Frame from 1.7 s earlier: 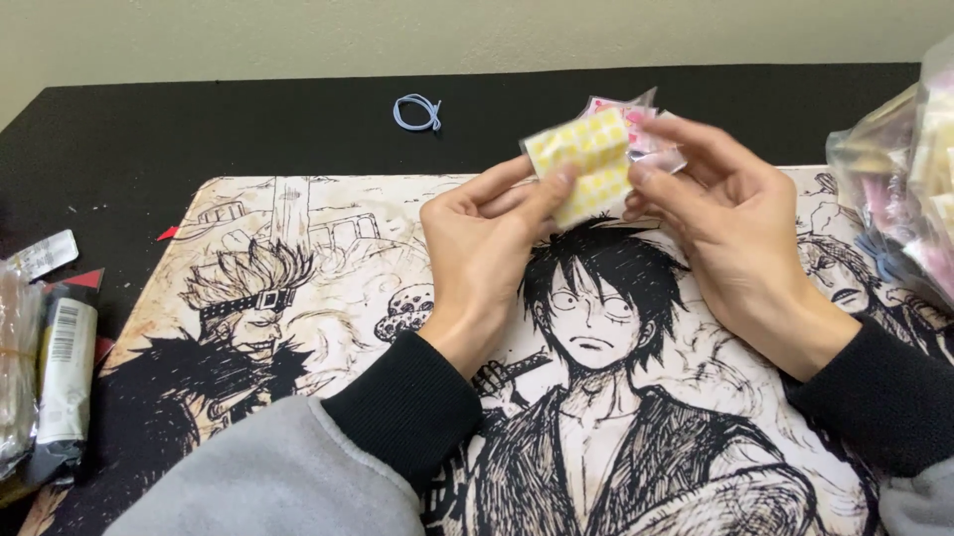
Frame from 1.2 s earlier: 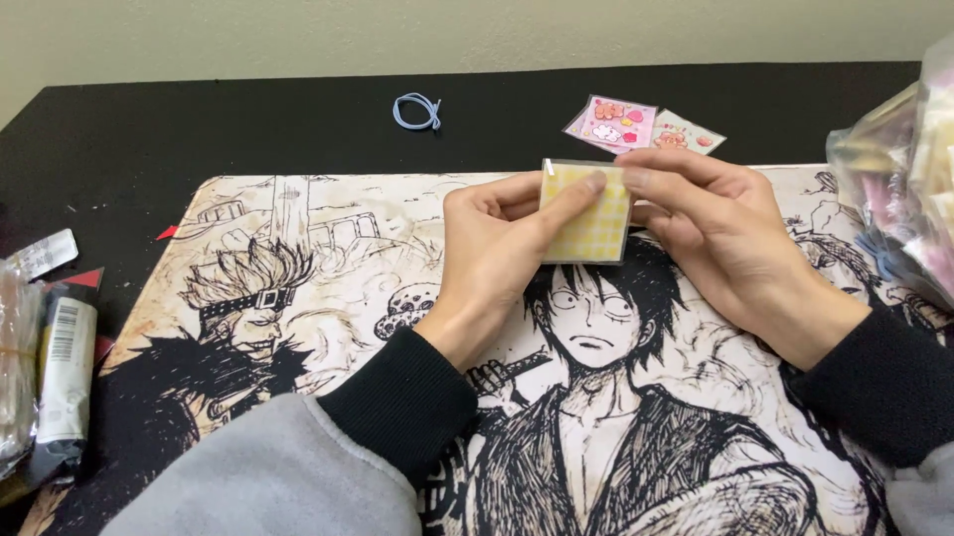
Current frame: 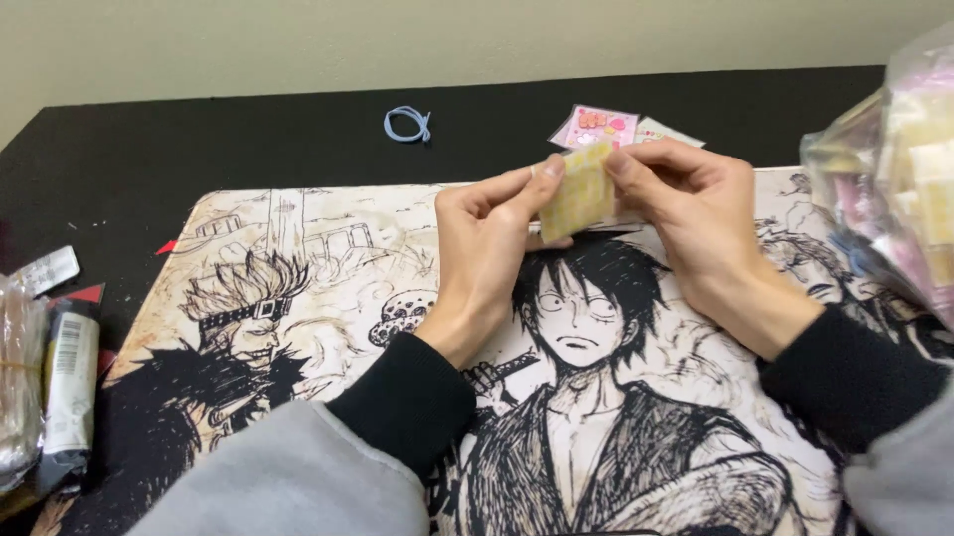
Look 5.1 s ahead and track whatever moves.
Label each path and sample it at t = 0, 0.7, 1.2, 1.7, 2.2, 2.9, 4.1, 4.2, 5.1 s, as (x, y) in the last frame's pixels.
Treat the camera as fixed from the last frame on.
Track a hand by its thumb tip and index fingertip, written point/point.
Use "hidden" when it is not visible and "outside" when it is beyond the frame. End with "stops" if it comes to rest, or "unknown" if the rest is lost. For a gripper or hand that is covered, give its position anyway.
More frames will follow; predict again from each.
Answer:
yellow gingham packet: (575, 192) outside outside hidden hidden hidden hidden hidden hidden
light blue hair tie: (405, 125) (405, 125) (405, 125) (405, 125) (434, 132) hidden (603, 240) (599, 294) (633, 271)
pink gingham sticker packet: (599, 128) (599, 128) (614, 168) (556, 249) (555, 254) (554, 262) (504, 228) (499, 226) (560, 252)
left hand: (559, 162)/(569, 157) (648, 252)/(623, 190) (610, 202)/(593, 167) (559, 278)/(576, 259) (566, 303)/(588, 294) (583, 217)/(581, 227) (549, 217)/(539, 201) (542, 218)/(536, 210) (609, 264)/(599, 223)
right hand: (612, 160)/(607, 159) outside outside outside (446, 141)/(451, 139) (598, 249)/(601, 208) (616, 232)/(649, 177) (621, 274)/(665, 201) (607, 243)/(610, 222)

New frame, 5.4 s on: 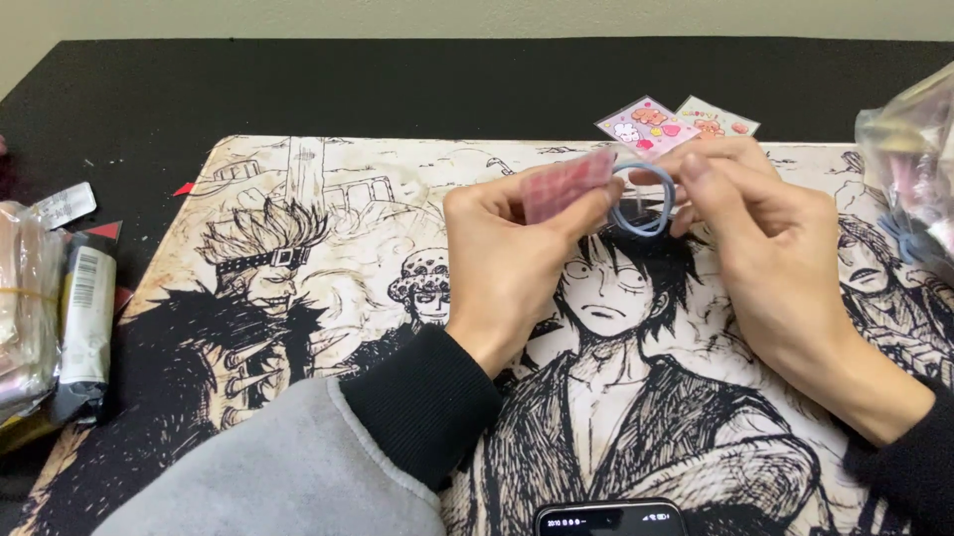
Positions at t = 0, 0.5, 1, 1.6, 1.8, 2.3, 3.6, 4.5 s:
light blue hair tie: (642, 199) (690, 231) hidden hidden hidden hidden hidden hidden
pink gingham sticker packet: (568, 185) (645, 185) (659, 171) (624, 178) (612, 237) (634, 228) (625, 199) (650, 156)
left hand: (618, 191)/(605, 154) (634, 197)/(618, 157) (631, 199)/(618, 161) (633, 222)/(596, 148) (634, 197)/(637, 195) (643, 213)/(647, 202) (604, 156)/(620, 177) (658, 107)/(644, 95)
right hand: (690, 172)/(654, 167) (687, 176)/(661, 182) (649, 216)/(624, 197) (693, 187)/(714, 106) (662, 217)/(659, 141) (691, 176)/(663, 162) (638, 402)/(635, 436) (681, 115)/(676, 110)

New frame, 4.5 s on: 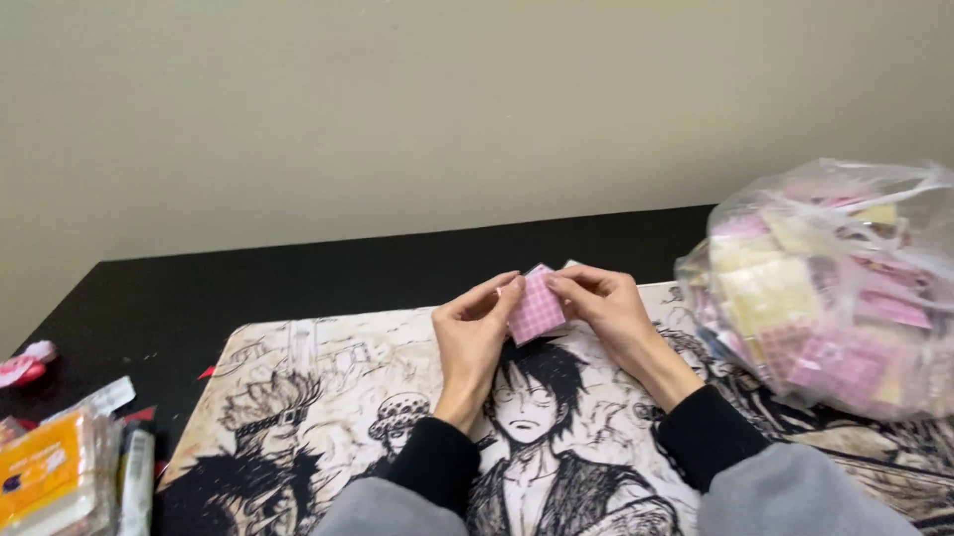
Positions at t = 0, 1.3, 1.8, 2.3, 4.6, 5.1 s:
pink gingham sticker packet: (535, 286) (535, 286) (535, 286) (535, 286) (535, 286) (561, 316)
cream flower sticker packet: hidden hidden hidden hidden (706, 297) (630, 327)
clear plastic bag of packets: (827, 290) (795, 292) (805, 293) (822, 294) hidden (773, 298)
left hand: (523, 281)/(517, 272) (624, 387)/(607, 328) (621, 381)/(607, 331) (623, 378)/(607, 334) (709, 351)/(714, 325) (572, 341)/(580, 326)
right hand: (548, 276)/(546, 272) (830, 253)/(798, 223) unknown

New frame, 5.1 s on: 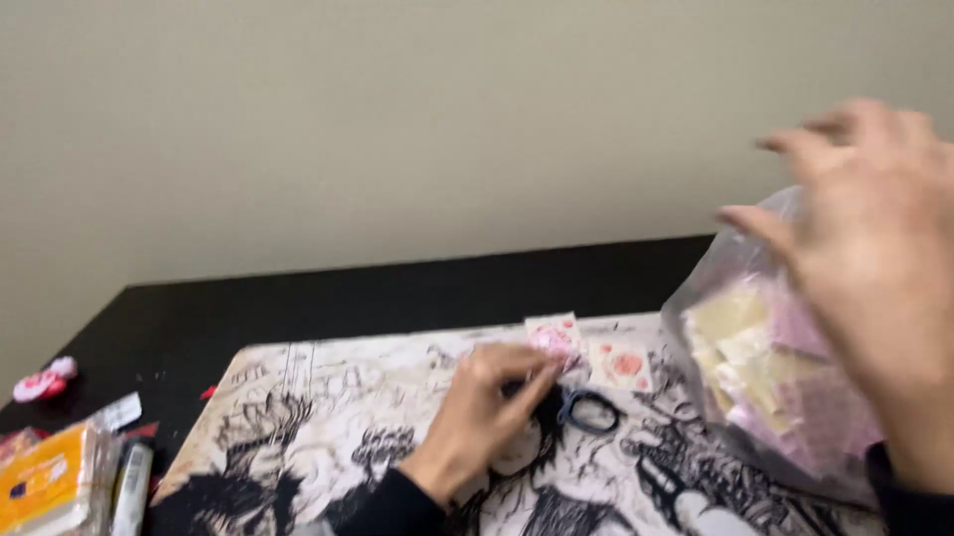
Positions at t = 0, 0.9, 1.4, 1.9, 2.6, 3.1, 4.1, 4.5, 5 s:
pink gingham sticker packet: (555, 348) (553, 362) (494, 323) (507, 343) (518, 343) (518, 339) (482, 348) (500, 364) (506, 368)
black hair tie: hidden (597, 356) (544, 339) (545, 381) (548, 373) (549, 373) (535, 419) (547, 403) (561, 374)
left hand: (556, 375)/(565, 359) (532, 384)/(529, 369) (499, 351)/(478, 304) (501, 356)/(491, 325) (514, 363)/(509, 342) (514, 358)/(513, 340) (501, 348)/(506, 371) (515, 365)/(514, 340) (524, 371)/(517, 348)
right hand: (708, 233)/(745, 156) (578, 367)/(606, 369) (530, 365)/(535, 346) (521, 375)/(514, 357) (529, 361)/(527, 344) (529, 361)/(528, 347) (498, 414)/(503, 396) (513, 381)/(512, 363) (531, 350)/(541, 347)

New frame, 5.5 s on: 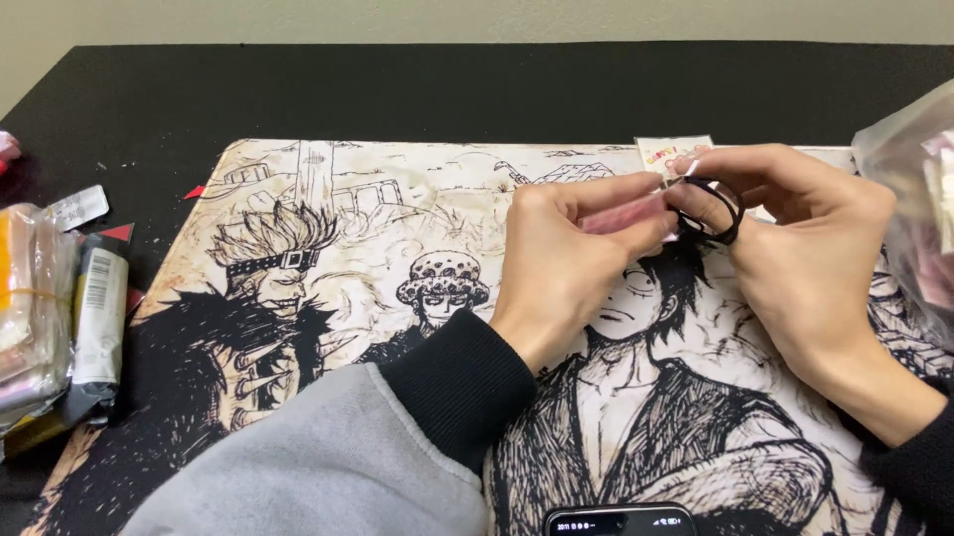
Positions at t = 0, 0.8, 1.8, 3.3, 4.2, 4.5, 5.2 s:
pink gingham sticker packet: (623, 214) (619, 204) (645, 156) (793, 61) hidden hidden hidden
yellow gingham sticker packet: (674, 155) (674, 155) (674, 155) (674, 155) (677, 185) (679, 200) (568, 176)
clear plastic bag of packets: (914, 201) (914, 201) (914, 201) (914, 201) outside outside (939, 218)
black hair tie: (705, 210) (699, 178) hidden hidden hidden hidden hidden
left hand: (679, 224)/(666, 178) (678, 204)/(664, 164) (623, 173)/(596, 133) (708, 288)/(726, 222) (672, 225)/(650, 168) (646, 242)/(660, 200) (562, 197)/(545, 154)
right hand: (671, 186)/(688, 160) (683, 177)/(652, 181) (683, 186)/(686, 129) (887, 20)/(864, 33) outside outside (878, 175)/(863, 161)

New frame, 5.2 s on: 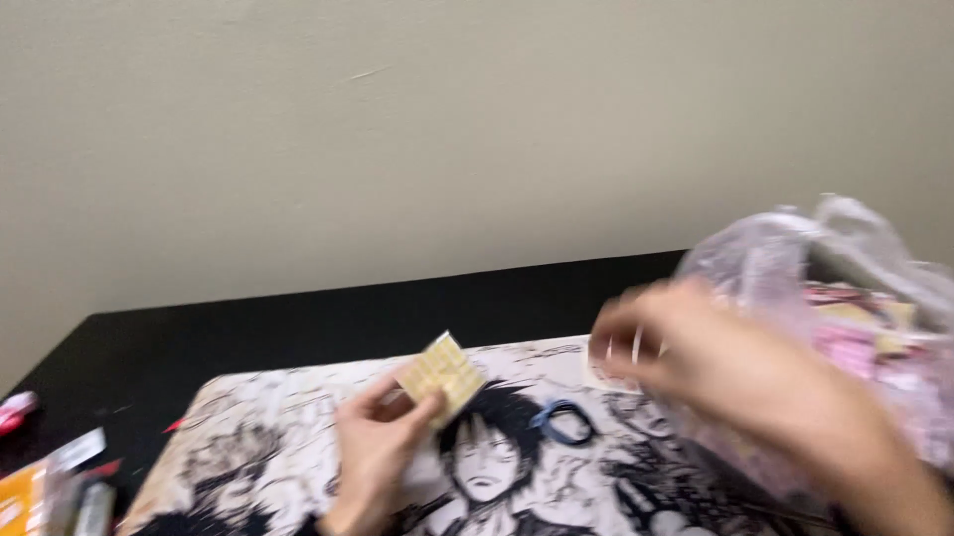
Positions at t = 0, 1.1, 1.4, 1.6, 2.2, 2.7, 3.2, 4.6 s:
yellow gingham sticker packet: (441, 378) (441, 411) (441, 420) (428, 407) (417, 409) (414, 404) (407, 398) (428, 410)
black hair tie: (568, 424) (467, 420) (471, 415) (482, 404) (488, 428) outside outside (474, 412)
left hand: (444, 390)/(433, 361) (477, 406)/(484, 393) (473, 408)/(477, 392) (453, 390)/(460, 384) (460, 396)/(463, 367) (463, 398)/(471, 412) (453, 391)/(460, 395) (476, 412)/(475, 392)
right hand: (611, 360)/(606, 351) (496, 415)/(489, 383) (502, 397)/(494, 376) (505, 382)/(502, 370) (500, 407)/(493, 385) outside outside (506, 401)/(498, 376)

